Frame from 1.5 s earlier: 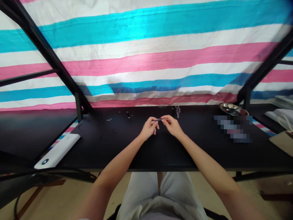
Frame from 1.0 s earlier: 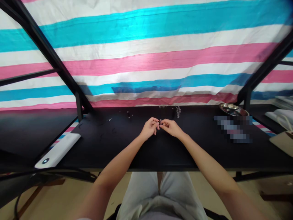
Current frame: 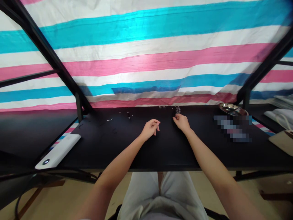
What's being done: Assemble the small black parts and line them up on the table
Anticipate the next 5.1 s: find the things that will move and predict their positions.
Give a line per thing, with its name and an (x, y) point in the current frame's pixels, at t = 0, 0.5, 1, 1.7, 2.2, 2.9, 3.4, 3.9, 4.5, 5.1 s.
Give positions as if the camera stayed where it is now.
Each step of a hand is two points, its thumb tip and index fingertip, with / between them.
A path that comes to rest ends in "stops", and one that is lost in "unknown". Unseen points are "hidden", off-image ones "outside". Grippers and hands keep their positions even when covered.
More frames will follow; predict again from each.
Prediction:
small black tube: (129, 114) (129, 114) (129, 114) (128, 114) (127, 115) (128, 114) (150, 119) (156, 122) (157, 122) (154, 121)
small clear cap: (129, 117) (129, 117) (129, 117) hidden hidden (127, 116) (152, 120) (158, 123) (159, 122) (160, 120)
left hand: (159, 123)/(159, 124) (159, 124)/(159, 124) (159, 123)/(159, 124) (133, 113)/(130, 108) (131, 116)/(126, 112) (130, 115)/(130, 113) (151, 120)/(150, 118) (156, 123)/(155, 120) stops
right hand: (174, 118)/(175, 119) (177, 120)/(176, 119) (178, 120)/(179, 120) (176, 119)/(179, 124) (176, 117)/(178, 122) (175, 117)/(178, 122) (164, 122)/(163, 119) (160, 125)/(159, 123) (161, 123)/(161, 122) (164, 121)/(164, 120)

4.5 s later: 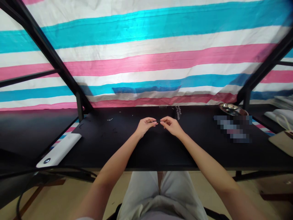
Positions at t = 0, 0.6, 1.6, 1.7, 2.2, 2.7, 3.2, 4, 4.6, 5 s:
small black tube: (157, 122) (155, 121) (156, 123) (157, 123) (158, 123) (159, 124) (168, 121) (174, 120) stops
small clear cap: (159, 122) (161, 120) (160, 124) hidden hidden hidden hidden hidden (179, 122) (180, 122)
left hand: (157, 124)/(156, 121) (156, 122)/(154, 119) (159, 126)/(158, 123) (159, 126)/(158, 123) (159, 127)/(157, 124) (159, 128)/(159, 126) (157, 126)/(158, 124) stops
right hand: (161, 123)/(161, 121) (164, 121)/(164, 120) (160, 125)/(160, 124) (160, 125)/(160, 125) (161, 128)/(161, 128) (160, 129)/(161, 131) (168, 122)/(168, 122) (174, 121)/(175, 122) (178, 123)/(178, 123) (181, 125)/(183, 122)

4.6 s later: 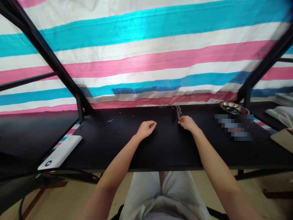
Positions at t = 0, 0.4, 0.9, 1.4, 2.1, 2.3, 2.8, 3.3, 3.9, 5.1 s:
small black tube: (174, 121) (174, 121) (174, 121) (174, 121) (174, 121) (174, 121) (173, 120) (157, 122) stops
small clear cap: (179, 122) (180, 121) (180, 121) (180, 121) (180, 121) (180, 121) (180, 120) (174, 120) (161, 120) (163, 121)
left hand: (155, 126)/(157, 125) (155, 125)/(157, 125) (157, 129)/(157, 122) (157, 129)/(157, 123) (168, 127)/(169, 116) (174, 124)/(176, 114) (173, 122)/(174, 120) (160, 124)/(157, 123) (158, 124)/(153, 124) (158, 123)/(155, 122)
right hand: (179, 123)/(179, 122) (182, 124)/(183, 121) (184, 125)/(186, 120) (183, 124)/(185, 119) (182, 124)/(184, 121) (181, 123)/(183, 121) (179, 121)/(180, 120) (175, 121)/(172, 121) (164, 123)/(160, 120) (167, 122)/(162, 117)

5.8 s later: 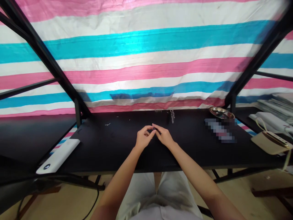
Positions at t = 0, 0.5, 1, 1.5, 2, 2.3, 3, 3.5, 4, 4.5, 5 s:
small black tube: (152, 129) (150, 128) (138, 126) (129, 122) stops
small clear cap: (153, 129) hidden hidden hidden (130, 125) stops
left hand: (155, 131)/(153, 128) (153, 131)/(154, 128) (140, 129)/(139, 130) (130, 125)/(130, 125) (131, 129)/(126, 128) (131, 137)/(127, 140) (165, 120)/(166, 120) (166, 123)/(168, 115) (168, 125)/(169, 119) (165, 125)/(166, 124) (163, 121)/(164, 120)
right hand: (156, 131)/(152, 124) (153, 134)/(152, 122) (158, 134)/(151, 124) (157, 134)/(150, 127) (157, 133)/(151, 127) (159, 129)/(155, 127) (180, 116)/(182, 120) (175, 124)/(176, 125) (172, 123)/(174, 122) (173, 122)/(174, 123) (171, 125)/(172, 126)

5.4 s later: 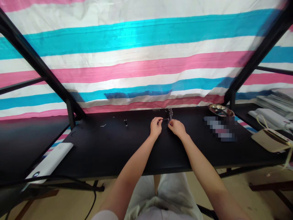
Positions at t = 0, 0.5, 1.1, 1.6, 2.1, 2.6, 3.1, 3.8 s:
small black tube: (164, 120) (164, 120) (164, 122) (165, 122) (163, 123) (161, 125) (141, 125) (129, 121)
small clear cap: (168, 121) (168, 122) (166, 123) (166, 123) (165, 123) hidden hidden (130, 124)
left hand: (161, 121)/(163, 120) (163, 120)/(164, 119) (165, 121)/(165, 120) (166, 121)/(167, 120) (161, 119)/(162, 120) (162, 127)/(163, 125) (108, 127)/(109, 128) (112, 128)/(113, 129)
right hand: (169, 125)/(170, 125) (169, 126)/(169, 126) (165, 125)/(167, 127) (165, 125)/(168, 126) (165, 124)/(167, 124) (160, 127)/(161, 128) (142, 127)/(141, 126) (130, 126)/(132, 125)

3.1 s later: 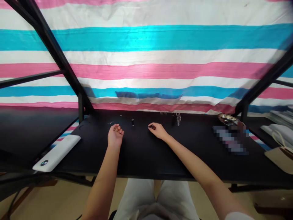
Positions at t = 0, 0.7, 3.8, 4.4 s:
small black tube: (150, 126) (138, 121) stops
left hand: (117, 124)/(118, 126) (122, 125)/(122, 127) (168, 192)/(177, 189) (175, 126)/(176, 118)
right hand: (150, 129)/(148, 127) (137, 125)/(138, 125) (224, 119)/(225, 112) (178, 126)/(180, 125)

